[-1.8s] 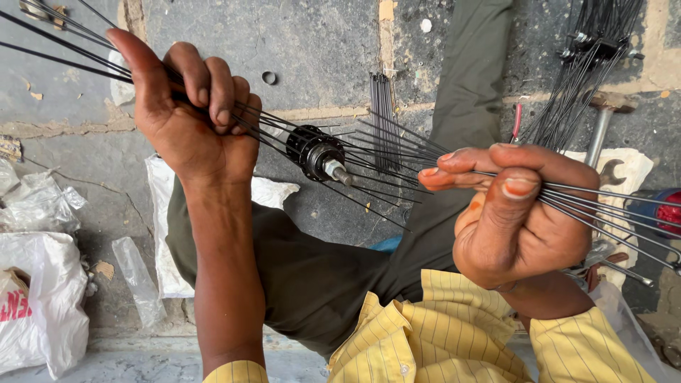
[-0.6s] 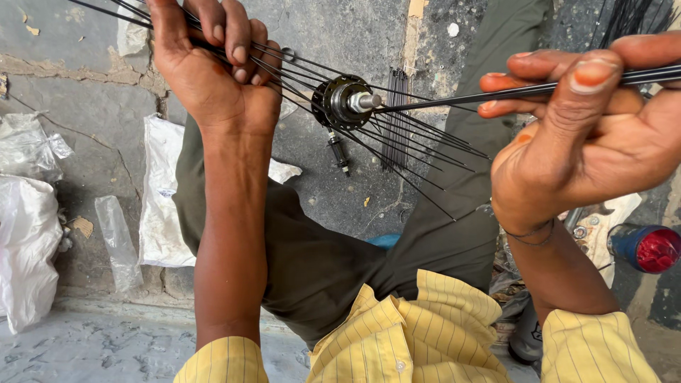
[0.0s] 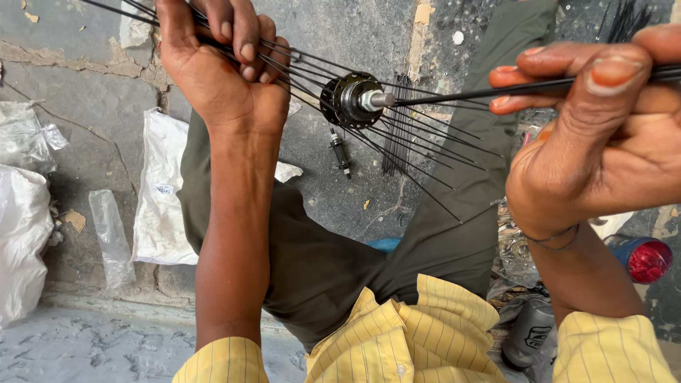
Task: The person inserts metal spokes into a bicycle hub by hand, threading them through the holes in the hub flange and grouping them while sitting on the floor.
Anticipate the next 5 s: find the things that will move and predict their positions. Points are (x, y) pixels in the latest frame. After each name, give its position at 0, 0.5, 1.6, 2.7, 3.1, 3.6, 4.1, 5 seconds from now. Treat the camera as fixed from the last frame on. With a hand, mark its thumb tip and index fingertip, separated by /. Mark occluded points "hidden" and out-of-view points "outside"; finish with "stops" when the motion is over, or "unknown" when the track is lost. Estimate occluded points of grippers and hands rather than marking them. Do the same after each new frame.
large black hub with threaded spokes: (352, 101) (350, 97) (356, 94) (358, 91) (357, 90) (355, 85) (360, 85) (360, 86)
bunch of black spokes: (559, 85) (560, 56) (573, 114) (560, 102) (546, 134) (444, 83) (568, 129) (531, 107)
left hand: outside/(219, 46) outside/(217, 47) outside/(220, 52) (125, 10)/(222, 61) (127, 16)/(219, 63) (118, 7)/(218, 54) (133, 6)/(225, 53) (139, 14)/(235, 56)
right hand: (611, 93)/(588, 45) (581, 81)/(576, 42) (560, 112)/(554, 98) (610, 97)/(626, 85) (587, 114)/(625, 99) (442, 92)/(452, 96) (565, 122)/(541, 119) (554, 89)/(569, 78)

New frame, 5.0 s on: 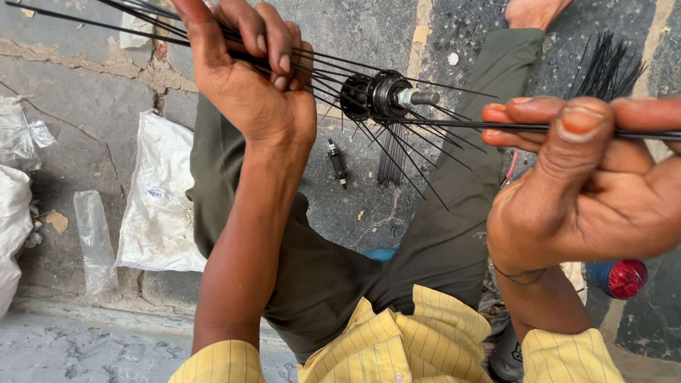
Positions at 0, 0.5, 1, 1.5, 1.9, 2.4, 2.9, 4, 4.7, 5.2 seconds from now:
large black hub with threaded spokes: (376, 97) (369, 97) (361, 69) (366, 90) (361, 94) (361, 96) (358, 98) (358, 109) (367, 121) (359, 101)
a few thin spokes: hidden hidden hidden (411, 132) (408, 136) (408, 137) (485, 84) (508, 147) (443, 49) (397, 45)
left hand: (166, 10)/(256, 59) (173, 12)/(257, 59) outside/(268, 56) outside/(267, 65) outside/(264, 63) outside/(267, 62) outside/(272, 64) outside/(293, 62) outside/(306, 82) (357, 2)/(372, 58)
right hand: (575, 113)/(583, 104) (493, 51)/(492, 47) (410, 128)/(419, 118) (409, 120)/(415, 124) (406, 125)/(411, 128) (411, 124)/(410, 130) (481, 93)/(483, 89) (575, 157)/(548, 145) (432, 68)/(429, 45) (455, 31)/(437, 15)

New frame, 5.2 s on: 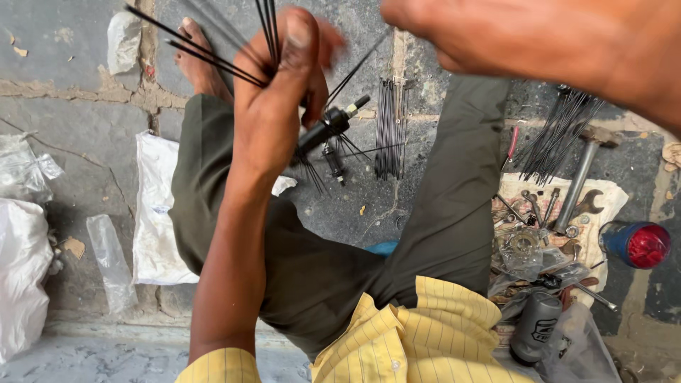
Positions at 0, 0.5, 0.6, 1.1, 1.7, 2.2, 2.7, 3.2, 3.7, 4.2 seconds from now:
large black hub with threaded spokes: (321, 131) (316, 134) (320, 132) (340, 171) (329, 166) (331, 156) (327, 144) (348, 173) (340, 109) (347, 102)
a few thin spokes: (367, 55) (369, 41) (374, 37) (530, 55) (470, 78) (415, 99) hidden hidden hidden hidden
left hand: (298, 38)/(333, 83) (312, 34)/(355, 46) (319, 35)/(354, 63) (422, 70)/(457, 62) (438, 105)/(438, 78) (421, 95)/(426, 92) (412, 85)/(425, 55) (396, 108)/(382, 93) (353, 43)/(337, 52) (334, 43)/(319, 52)
right hand: (425, 34)/(404, 20) (503, 34)/(470, 13) (525, 35)/(503, 9) (572, 47)/(564, 40) (419, 112)/(418, 96) (464, 104)/(451, 98) (464, 109)/(461, 97) (421, 75)/(416, 68) (407, 133)/(404, 116) (389, 164)/(402, 137)

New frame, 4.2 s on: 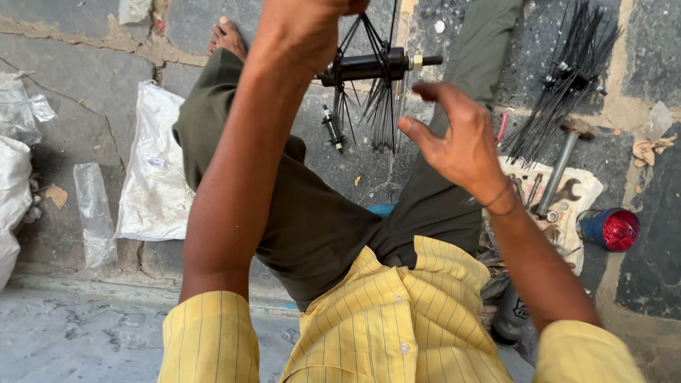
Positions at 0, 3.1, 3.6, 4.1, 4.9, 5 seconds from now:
large black hub with threaded spokes: (365, 66) (352, 108) (382, 131) (397, 131) (445, 89) (436, 95)
left hand: (360, 3)/(345, 11) outside (422, 80)/(430, 31) outside outside outside
right hand: (404, 120)/(419, 95) (425, 102)/(411, 101) unknown

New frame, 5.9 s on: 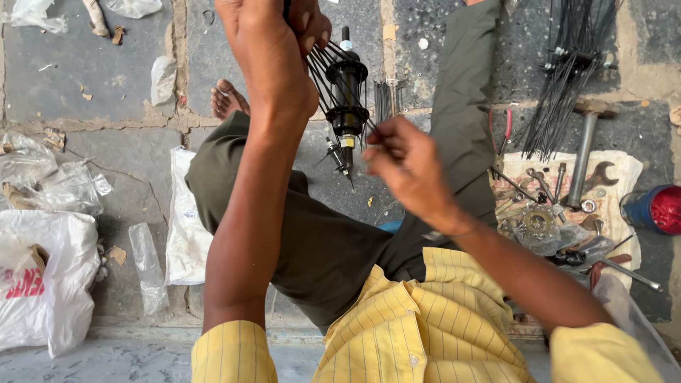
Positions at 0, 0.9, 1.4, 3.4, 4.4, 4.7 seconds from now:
large black hub with threaded spokes: (347, 96) (371, 129) (328, 110) (472, 61) (547, 14) (559, 7)
left hand: outside/(284, 12) outside/(279, 19) (346, 4)/(346, 33) outside (298, 75)/(300, 77) (302, 136)/(285, 139)
right hand: (371, 151)/(374, 140) (397, 139)/(420, 140) (415, 157)/(420, 149) (523, 148)/(545, 146) outside (541, 67)/(559, 68)

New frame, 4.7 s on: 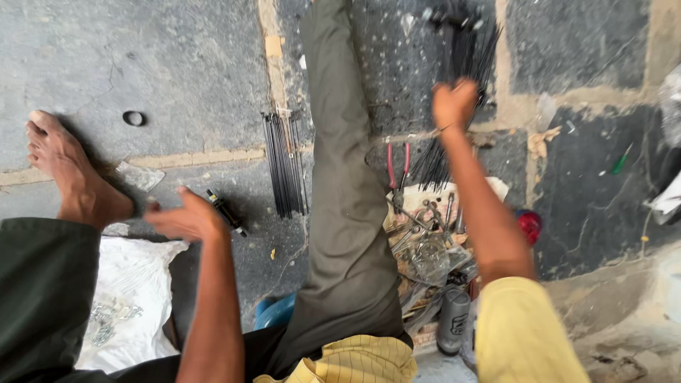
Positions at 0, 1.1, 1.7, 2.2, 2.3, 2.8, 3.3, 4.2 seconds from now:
large black hub with threaded spokes: (452, 21) (417, 84) (417, 84) (417, 84) (417, 84) (417, 84) hidden hidden
small black bicycle hub: (226, 213) (231, 308) (104, 207) (170, 189) (234, 192) (325, 207) (338, 220) (353, 248)
bunch of black spokes: hidden (294, 137) (314, 151) (379, 158) (428, 193) (615, 264) (586, 269) (551, 281)
left hand: (179, 189)/(153, 199) (218, 324)/(210, 281) outside/(35, 139) (107, 98)/(159, 121) (209, 102)/(244, 128) (345, 153)/(361, 124) (376, 204)/(379, 177) (391, 230)/(400, 212)
right hand: (439, 86)/(455, 88) (278, 124)/(297, 125) (303, 140)/(315, 135) (385, 152)/(382, 156) (414, 193)/(409, 190) (598, 251)/(624, 245) (631, 286)/(650, 242) (557, 283)/(602, 249)

